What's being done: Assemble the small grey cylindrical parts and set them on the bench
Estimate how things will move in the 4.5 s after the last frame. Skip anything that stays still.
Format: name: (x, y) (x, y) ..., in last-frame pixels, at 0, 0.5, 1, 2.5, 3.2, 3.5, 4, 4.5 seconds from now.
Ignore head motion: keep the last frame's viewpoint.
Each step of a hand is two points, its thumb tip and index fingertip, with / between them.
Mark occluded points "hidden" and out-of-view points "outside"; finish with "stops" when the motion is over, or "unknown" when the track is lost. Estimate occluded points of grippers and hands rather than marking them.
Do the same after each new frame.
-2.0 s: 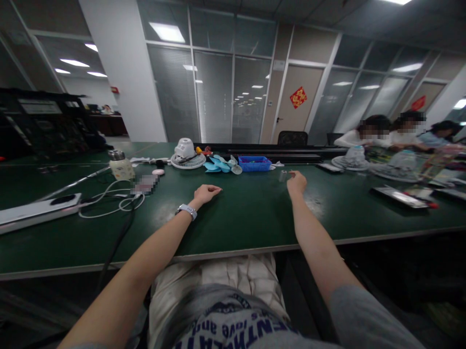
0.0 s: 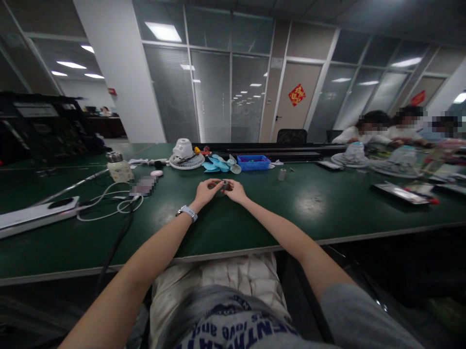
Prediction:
small clear grey cylindrical bottle: (226, 186) (228, 188) (227, 187) (291, 181) stops
left hand: (222, 183)/(220, 182) (224, 183)/(224, 182) (217, 188)/(215, 187) (203, 185)/(205, 186) (203, 187)/(209, 188) stops
right hand: (222, 192)/(222, 180) (220, 191)/(221, 184) (219, 192)/(221, 184) (218, 197)/(212, 193) (293, 170)/(290, 165) (294, 175)/(291, 171) (294, 174)/(290, 171) (288, 177)/(294, 173)

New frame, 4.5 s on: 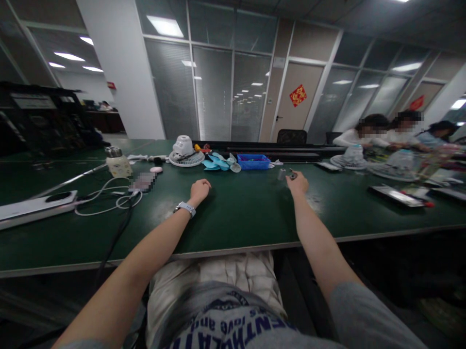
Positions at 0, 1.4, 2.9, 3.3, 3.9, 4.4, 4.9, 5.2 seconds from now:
small clear grey cylindrical bottle: (292, 178) (226, 187) (289, 177) stops
left hand: (205, 186)/(211, 188) (223, 179)/(220, 175) (216, 188)/(214, 186) (213, 184)/(213, 181) (201, 182)/(204, 181) (204, 183)/(207, 183) stops
right hand: (288, 177)/(293, 173) (221, 191)/(223, 174) (284, 181)/(295, 174) (279, 176)/(291, 166) (219, 193)/(211, 190) (272, 172)/(266, 165) (290, 174)/(287, 168) (289, 176)/(286, 170)

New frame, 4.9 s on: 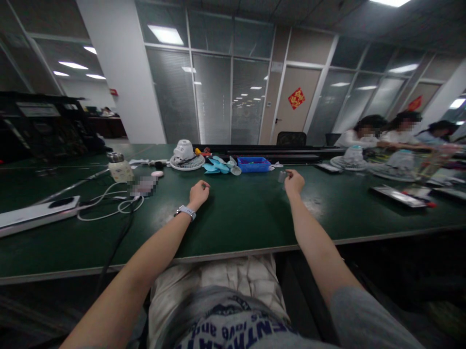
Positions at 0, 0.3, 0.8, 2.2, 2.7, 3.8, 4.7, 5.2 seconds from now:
small clear grey cylindrical bottle: (287, 181) (287, 181) (284, 178) (228, 187) (228, 186) (287, 182) stops
tiny thin dark pin: hidden hidden hidden (220, 185) (219, 192) (216, 194) hidden hidden
left hand: (206, 188)/(209, 188) (207, 189)/(209, 188) (208, 189)/(210, 189) (217, 183)/(214, 184) (219, 191)/(215, 192) (205, 188)/(212, 189) (208, 190)/(213, 192) (208, 191)/(214, 193)
right hand: (290, 176)/(286, 170) (289, 178)/(286, 172) (280, 182)/(285, 174) (220, 191)/(226, 186) (222, 189)/(228, 186) (248, 179)/(250, 169) (270, 174)/(266, 168) (289, 175)/(286, 170)

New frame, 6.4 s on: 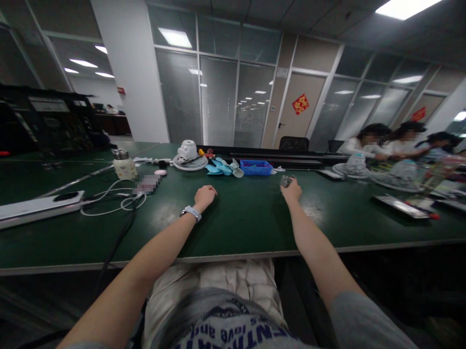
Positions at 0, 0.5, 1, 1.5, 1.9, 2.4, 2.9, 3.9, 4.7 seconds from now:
small clear grey cylindrical bottle: (286, 182) (226, 190) (226, 191) (224, 190) (254, 180) (289, 184) (290, 188) hidden (289, 184)
tiny thin dark pin: hidden hidden hidden (220, 181) (219, 194) (217, 194) (216, 194) hidden hidden
left hand: (211, 193)/(216, 195) (224, 183)/(220, 173) (223, 185)/(221, 178) (218, 181)/(213, 175) (219, 193)/(215, 189) (219, 188)/(214, 187) (205, 185)/(211, 188) stops
right hand: (282, 186)/(289, 179) (220, 195)/(222, 180) (221, 197)/(222, 180) (219, 197)/(223, 178) (250, 182)/(256, 169) (285, 190)/(292, 181) (236, 187)/(234, 179) (287, 177)/(283, 172) (290, 181)/(288, 178)

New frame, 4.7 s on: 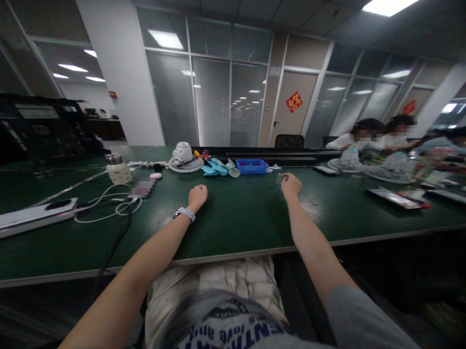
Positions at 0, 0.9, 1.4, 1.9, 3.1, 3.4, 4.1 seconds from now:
small clear grey cylindrical bottle: (285, 181) (229, 186) (224, 191) (222, 190) (274, 186) (285, 185) (285, 185)
tiny thin dark pin: hidden hidden hidden (219, 181) (214, 193) (214, 196) hidden
left hand: (203, 188)/(208, 192) (212, 185)/(213, 184) (221, 185)/(218, 180) (216, 182)/(212, 179) (205, 187)/(207, 184) (203, 188)/(206, 187) (224, 187)/(227, 187)
right hand: (286, 178)/(284, 175) (223, 191)/(227, 177) (219, 195)/(220, 180) (218, 196)/(221, 180) (279, 179)/(289, 168) (220, 195)/(214, 188) (229, 194)/(222, 191)

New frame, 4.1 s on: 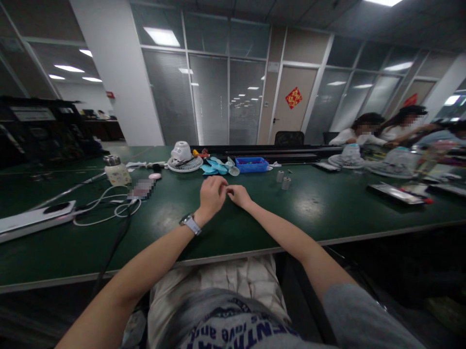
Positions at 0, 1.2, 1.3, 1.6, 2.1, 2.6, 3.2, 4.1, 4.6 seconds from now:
small clear grey cylindrical bottle: (286, 183) (286, 183) (286, 183) (286, 183) (288, 179) (242, 181) (225, 190) (236, 183) (282, 178)
left hand: (223, 186)/(226, 187) (269, 250)/(265, 249) (268, 250)/(264, 249) (269, 249)/(263, 249) (202, 185)/(205, 187) (210, 188)/(211, 187) (223, 185)/(220, 181) (217, 192)/(213, 188) (213, 187)/(210, 187)
right hand: (229, 193)/(221, 190) (288, 176)/(284, 171) (288, 177)/(284, 172) (289, 177)/(287, 171) (282, 180)/(288, 174) (236, 185)/(241, 175) (218, 193)/(220, 188) (229, 185)/(236, 183) (278, 180)/(285, 180)

